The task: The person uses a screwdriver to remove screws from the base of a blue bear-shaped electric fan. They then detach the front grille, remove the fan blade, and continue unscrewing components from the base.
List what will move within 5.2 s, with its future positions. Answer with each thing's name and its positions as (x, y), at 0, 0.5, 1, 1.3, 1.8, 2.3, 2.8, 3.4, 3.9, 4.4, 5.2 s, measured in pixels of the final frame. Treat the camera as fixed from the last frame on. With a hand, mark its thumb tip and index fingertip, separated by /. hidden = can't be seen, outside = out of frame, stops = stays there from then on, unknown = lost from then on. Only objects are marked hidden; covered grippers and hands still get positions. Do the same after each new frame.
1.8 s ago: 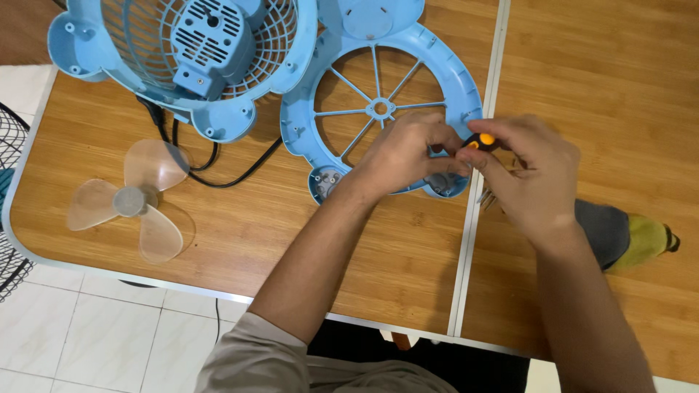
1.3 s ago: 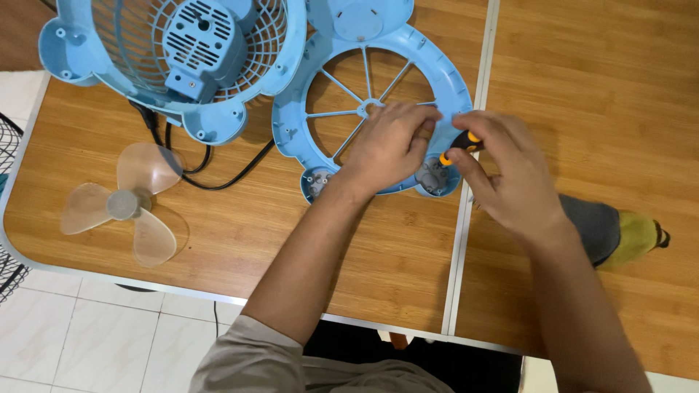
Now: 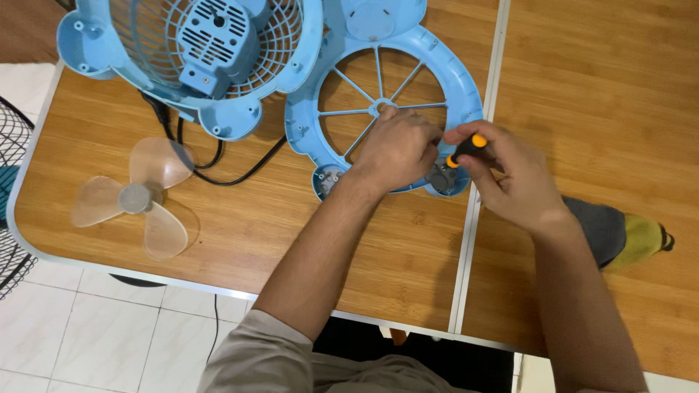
black and orange screwdriver: (464, 152) (475, 155) (512, 154) (437, 156) (380, 162) (371, 174) (361, 168) (361, 164) (364, 169) (360, 159) (353, 171)
left hand: (427, 148)/(432, 146) (428, 149)/(432, 145) (363, 203)/(340, 157) (358, 216)/(324, 168) (358, 217)/(336, 179) (358, 218)/(335, 179) (357, 218)/(336, 178) (366, 223)/(339, 172) (366, 220)/(340, 179) stops
right hand: (460, 160)/(459, 130) (464, 164)/(479, 135) (509, 153)/(538, 134) (433, 162)/(457, 125) (375, 170)/(391, 127) (361, 180)/(374, 150) (349, 181)/(355, 153) (341, 174)/(357, 157) (347, 183)/(361, 176) (346, 157)/(358, 144) (340, 180)/(356, 158)

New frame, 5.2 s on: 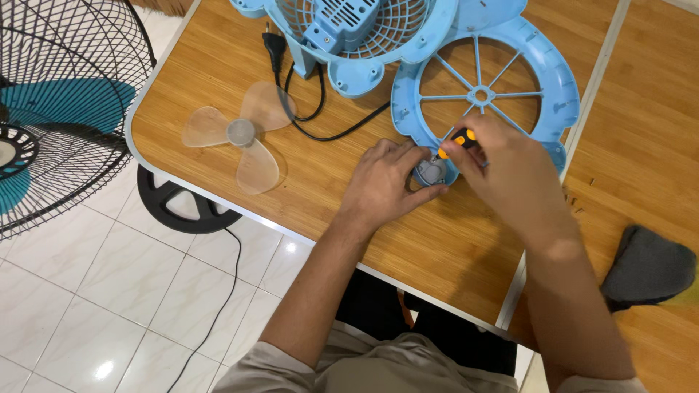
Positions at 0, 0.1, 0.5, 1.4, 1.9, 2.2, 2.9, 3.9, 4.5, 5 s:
black and orange screwdriver: (455, 144) (456, 149) (455, 149) (456, 144) (450, 141) (442, 144) (454, 139) (458, 129) (456, 133) (452, 140)
right hand: (442, 149)/(459, 133) (437, 146)/(463, 134) (447, 160)/(446, 144) (458, 154)/(450, 129) (456, 150)/(452, 111) (441, 150)/(435, 130) (439, 141)/(457, 89) (443, 143)/(450, 112) (439, 147)/(444, 106) (449, 152)/(442, 123)

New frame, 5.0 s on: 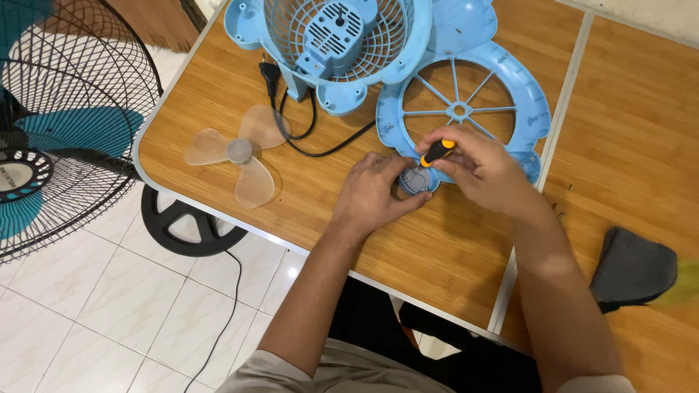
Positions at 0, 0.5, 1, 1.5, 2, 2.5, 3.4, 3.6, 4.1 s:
right hand: (434, 164)/(426, 138) (426, 161)/(431, 123) (421, 161)/(433, 145) (436, 166)/(431, 144) (430, 157)/(433, 123) (418, 168)/(430, 145) (433, 158)/(431, 119) (432, 160)/(429, 129) (432, 160)/(429, 129)

